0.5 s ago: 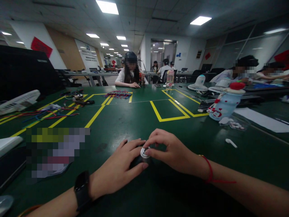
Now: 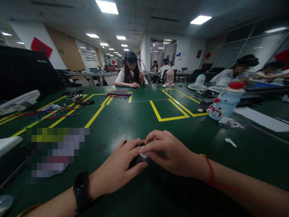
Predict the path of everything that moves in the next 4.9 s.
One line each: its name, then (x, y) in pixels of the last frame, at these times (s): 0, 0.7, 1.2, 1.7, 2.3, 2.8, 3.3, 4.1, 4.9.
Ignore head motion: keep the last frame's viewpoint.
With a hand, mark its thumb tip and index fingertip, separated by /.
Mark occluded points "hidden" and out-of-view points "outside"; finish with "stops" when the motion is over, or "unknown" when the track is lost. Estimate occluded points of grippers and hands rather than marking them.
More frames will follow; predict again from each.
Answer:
small metal nut: (143, 149) (146, 148) (147, 151) (147, 151) (155, 155) (160, 159) (162, 160) (139, 149) (140, 148)
left hand: (144, 164)/(152, 146) (146, 164)/(153, 150) (146, 167)/(153, 152) (147, 167)/(153, 153) (143, 169)/(149, 155) (145, 167)/(152, 152) (147, 167)/(153, 153) (139, 165)/(148, 148) (137, 164)/(144, 151)
right hand: (148, 154)/(139, 154) (147, 150)/(144, 147) (152, 149)/(146, 145) (173, 124)/(170, 125) (154, 145)/(152, 143) (164, 162)/(158, 155) (171, 140)/(169, 137) (141, 151)/(138, 149) (157, 136)/(155, 134)

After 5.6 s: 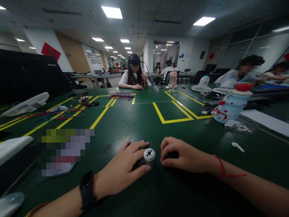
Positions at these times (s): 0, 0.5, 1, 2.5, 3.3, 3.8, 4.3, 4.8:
small metal nut: (159, 150) (169, 165) (156, 150) (164, 155) (166, 167) (149, 154) (151, 155) hidden
left hand: (147, 168)/(153, 155) (153, 168)/(159, 152) (151, 171)/(158, 156) (152, 175)/(157, 159) (152, 173)/(158, 157) (145, 178)/(152, 162) (150, 172)/(155, 157) (150, 172)/(158, 156)
right hand: (164, 165)/(161, 163) (180, 125)/(178, 126) (159, 153)/(155, 148) (166, 157)/(165, 157) (176, 144)/(175, 142) (152, 159)/(150, 155) (175, 125)/(175, 131) (154, 157)/(151, 152)

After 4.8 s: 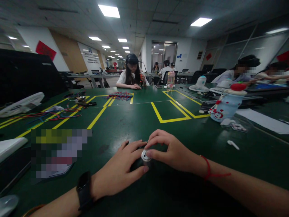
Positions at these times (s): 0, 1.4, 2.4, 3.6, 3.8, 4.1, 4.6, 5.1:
small metal nut: hidden (157, 146) (163, 161) (163, 161) (163, 161) (163, 161) (158, 158) (152, 155)
right hand: (148, 153)/(146, 148) (159, 151)/(156, 148) (178, 120)/(175, 122) (166, 148)/(161, 145) (177, 124)/(174, 125) (173, 134)/(172, 132) (144, 151)/(143, 147) (146, 154)/(144, 152)

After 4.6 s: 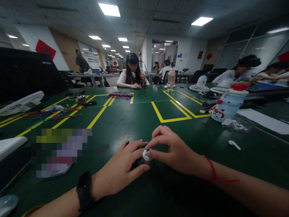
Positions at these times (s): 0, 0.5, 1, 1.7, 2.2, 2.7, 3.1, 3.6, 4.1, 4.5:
small metal nut: (162, 160) (157, 157) (151, 154) (154, 156) (158, 159) (162, 162) (164, 164) stops
left hand: (147, 167)/(154, 151) (149, 169)/(156, 152) (150, 170)/(157, 153) (152, 171)/(157, 157) (147, 169)/(153, 153) (151, 168)/(156, 155) (151, 168)/(157, 154) (152, 171)/(158, 157) (144, 173)/(151, 156) (143, 171)/(148, 157)
right hand: (150, 153)/(148, 149) (152, 157)/(149, 154) (154, 154)/(149, 153) (182, 122)/(178, 121) (148, 157)/(146, 155) (167, 165)/(163, 163) (173, 132)/(171, 132) (171, 147)/(169, 144) (145, 159)/(143, 156) (164, 129)/(163, 131)

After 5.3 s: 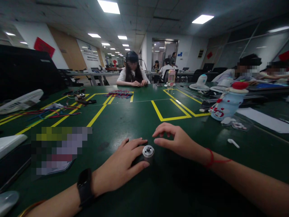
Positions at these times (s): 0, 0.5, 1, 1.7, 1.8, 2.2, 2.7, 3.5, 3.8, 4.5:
small metal nut: (149, 149) (149, 149) (149, 149) (156, 147) (150, 146) (148, 148) (148, 148) (161, 158) (152, 150) (152, 150)
left hand: (146, 163)/(152, 150) (150, 162)/(155, 150) (153, 161)/(159, 149) (148, 168)/(153, 154) (147, 168)/(153, 153) (144, 165)/(149, 151) (147, 162)/(153, 148) (151, 161)/(157, 149) (156, 158)/(161, 147) (154, 165)/(159, 152)
right hand: (156, 142)/(154, 138) (164, 157)/(162, 155) (177, 125)/(174, 126) (159, 152)/(155, 149) (153, 150)/(151, 147) (157, 134)/(153, 133) (169, 124)/(169, 125) (167, 161)/(163, 157) (172, 143)/(168, 140) (174, 159)/(169, 151)

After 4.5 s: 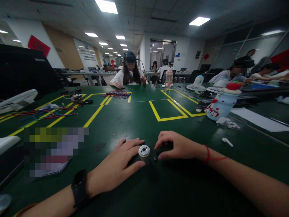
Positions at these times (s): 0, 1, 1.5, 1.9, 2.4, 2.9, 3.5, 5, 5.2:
small metal nut: (155, 159) (155, 159) (155, 159) (155, 159) (155, 159) (154, 153) (156, 158) (156, 158) (137, 147)
left hand: (142, 163)/(148, 150) (145, 162)/(152, 148) (143, 163)/(149, 149) (142, 164)/(148, 151) (136, 165)/(142, 152) (141, 161)/(147, 148) (141, 163)/(147, 150) (136, 164)/(142, 150) (135, 163)/(141, 151)
right hand: (160, 157)/(157, 149) (146, 152)/(144, 150) (174, 118)/(172, 121) (165, 132)/(163, 133) (142, 142)/(140, 141) (156, 153)/(153, 151) (164, 132)/(164, 131) (154, 133)/(153, 135) (138, 146)/(137, 145)

